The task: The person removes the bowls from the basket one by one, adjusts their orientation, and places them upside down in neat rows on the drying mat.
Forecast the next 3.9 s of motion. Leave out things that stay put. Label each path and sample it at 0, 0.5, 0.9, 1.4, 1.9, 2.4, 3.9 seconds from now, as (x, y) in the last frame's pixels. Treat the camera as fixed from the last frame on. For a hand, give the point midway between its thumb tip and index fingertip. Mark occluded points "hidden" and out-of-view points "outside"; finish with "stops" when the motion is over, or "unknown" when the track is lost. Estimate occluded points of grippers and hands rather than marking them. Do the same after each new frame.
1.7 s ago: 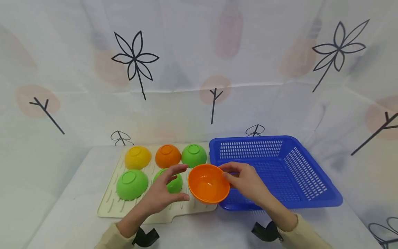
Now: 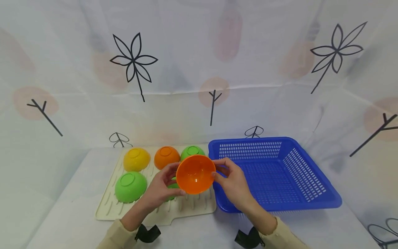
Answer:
orange plastic bowl: (196, 175) (193, 172) (187, 170) (190, 174) (191, 176) (190, 180) (184, 180)
right hand: (217, 169) (216, 167) (211, 168) (208, 169) (209, 168) (208, 170) (197, 178)

